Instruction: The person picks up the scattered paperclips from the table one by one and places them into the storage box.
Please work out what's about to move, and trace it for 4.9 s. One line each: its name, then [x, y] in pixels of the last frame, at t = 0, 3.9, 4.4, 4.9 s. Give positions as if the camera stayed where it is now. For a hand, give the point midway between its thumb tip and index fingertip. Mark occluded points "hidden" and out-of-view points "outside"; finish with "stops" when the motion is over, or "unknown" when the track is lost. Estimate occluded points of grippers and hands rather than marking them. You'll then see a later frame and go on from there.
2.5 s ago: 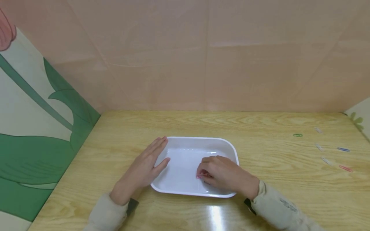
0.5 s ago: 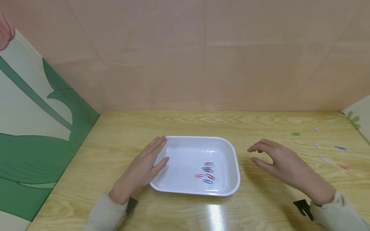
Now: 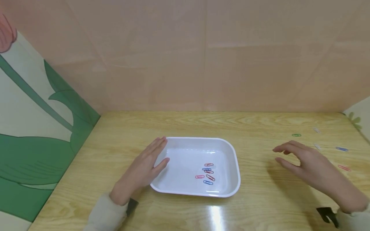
white paperclip: hidden hidden [316, 161] [305, 158]

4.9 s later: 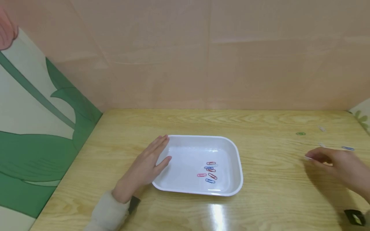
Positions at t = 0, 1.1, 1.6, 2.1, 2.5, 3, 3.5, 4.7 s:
white paperclip: [309, 158] [260, 156] [250, 156] [238, 157] [227, 160] [215, 162] [206, 166] [200, 170]
right hand: [313, 160] [266, 160] [256, 159] [244, 161] [234, 162] [222, 164] [213, 169] [207, 172]

